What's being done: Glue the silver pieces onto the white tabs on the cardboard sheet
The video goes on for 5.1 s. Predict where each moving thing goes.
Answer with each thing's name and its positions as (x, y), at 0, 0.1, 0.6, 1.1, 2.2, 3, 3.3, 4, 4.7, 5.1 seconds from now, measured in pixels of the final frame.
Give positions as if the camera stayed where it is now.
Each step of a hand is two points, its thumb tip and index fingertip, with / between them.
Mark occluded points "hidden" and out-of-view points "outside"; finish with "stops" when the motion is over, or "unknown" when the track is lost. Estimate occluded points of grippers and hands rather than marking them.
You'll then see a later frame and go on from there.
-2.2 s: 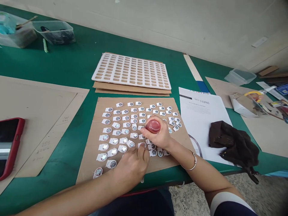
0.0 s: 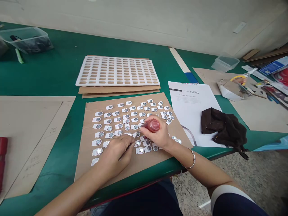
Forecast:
metal tweezers: (127, 151) (127, 150) (127, 150) (126, 150) (125, 148) (124, 146) stops
right hand: (132, 132)/(137, 125) (134, 131)/(139, 124) (136, 130)/(140, 125) (134, 131)/(139, 125) (133, 136)/(137, 130) stops

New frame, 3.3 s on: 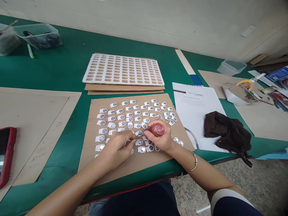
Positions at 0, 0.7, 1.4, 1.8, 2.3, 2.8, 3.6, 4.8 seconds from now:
red glue squeeze bottle: (157, 129) (156, 130) (156, 130) (155, 130) (190, 102) (199, 108) (203, 109) (204, 109)
metal tweezers: (127, 144) (128, 144) (127, 143) (128, 143) (116, 132) (132, 134) (135, 133) (128, 134)
left hand: (125, 142)/(130, 144) (125, 142)/(130, 144) (126, 142)/(129, 144) (126, 142)/(129, 144) (124, 132)/(122, 132) (131, 135)/(131, 137) (133, 136)/(132, 141) (132, 137)/(131, 139)
right hand: (136, 135)/(140, 129) (136, 135)/(140, 130) (135, 135)/(139, 129) (135, 135)/(139, 129) (182, 97)/(174, 99) (199, 100)/(188, 103) (204, 100)/(193, 106) (205, 102)/(193, 104)

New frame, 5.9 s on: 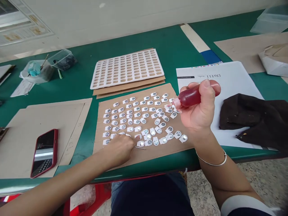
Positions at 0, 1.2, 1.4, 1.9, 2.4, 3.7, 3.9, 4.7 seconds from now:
red glue squeeze bottle: (197, 95) (178, 99) (173, 100) (143, 94) (133, 99) (129, 107) (129, 108) (128, 112)
metal tweezers: (137, 148) (72, 125) (71, 128) (112, 129) (123, 132) (130, 146) (130, 146) (122, 150)
left hand: (123, 145)/(128, 143) (70, 127)/(75, 128) (73, 130)/(75, 131) (109, 128)/(114, 123) (116, 135)/(124, 130) (120, 140)/(127, 135) (120, 140)/(127, 135) (118, 145)/(120, 144)
right hand: (200, 83)/(189, 89) (174, 91)/(168, 96) (168, 93)/(164, 97) (131, 88)/(134, 94) (118, 99)/(124, 100) (114, 117)/(119, 112) (114, 118)/(119, 113) (116, 120)/(124, 116)

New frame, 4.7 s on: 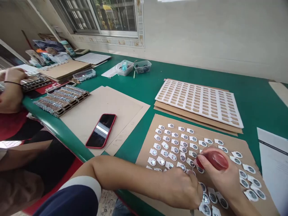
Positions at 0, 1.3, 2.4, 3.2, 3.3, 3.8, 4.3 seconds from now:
red glue squeeze bottle: (213, 160) (223, 160) (225, 160) (227, 160) (227, 160) (228, 161) (227, 163)
left hand: (189, 193)/(185, 189) (180, 179)/(190, 178) (178, 177)/(188, 178) stops
right hand: (191, 157)/(197, 156) (193, 154)/(201, 152) (195, 152)/(202, 151) (197, 152)/(205, 152) stops

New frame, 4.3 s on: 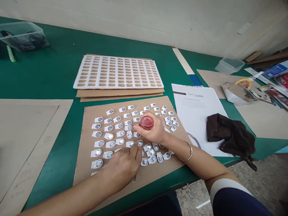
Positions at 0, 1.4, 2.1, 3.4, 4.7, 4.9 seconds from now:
red glue squeeze bottle: (146, 123) (155, 135) (153, 135) (155, 134) stops
metal tweezers: (135, 169) (126, 133) stops
left hand: (120, 158)/(131, 151) (124, 138)/(124, 140) stops
right hand: (126, 129)/(132, 124) (136, 142)/(140, 133) (135, 141)/(139, 133) (137, 139)/(140, 132) (138, 137)/(141, 130) (138, 137)/(141, 130)

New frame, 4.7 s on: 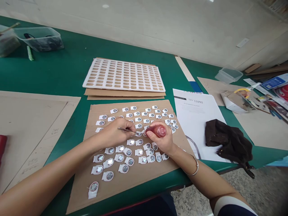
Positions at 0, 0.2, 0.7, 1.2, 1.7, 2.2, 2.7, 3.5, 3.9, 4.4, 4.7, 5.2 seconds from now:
red glue squeeze bottle: (156, 131) (156, 131) (177, 115) (160, 98) (156, 101) (149, 107) (145, 112) (143, 113) (143, 112) (144, 112) (145, 111) (146, 110)
metal tweezers: (127, 131) (127, 130) (124, 126) (132, 142) (130, 142) (131, 148) (138, 154) stops
left hand: (126, 135)/(126, 139) (126, 135)/(126, 139) (128, 131)/(128, 132) (126, 139)/(132, 135) (124, 138)/(130, 136) (121, 142)/(129, 140) (124, 146)/(132, 140) (126, 144)/(133, 139) (125, 144)/(132, 139) (125, 144)/(133, 140) (125, 143)/(132, 140) (124, 143)/(131, 143)
right hand: (139, 135)/(142, 128) (139, 134)/(142, 128) (166, 110)/(164, 111) (148, 92)/(144, 98) (142, 99)/(142, 102) (134, 109)/(136, 109) (128, 119)/(132, 115) (126, 120)/(130, 116) (127, 118)/(130, 116) (127, 118)/(131, 115) (127, 117)/(132, 115) (129, 116)/(134, 113)

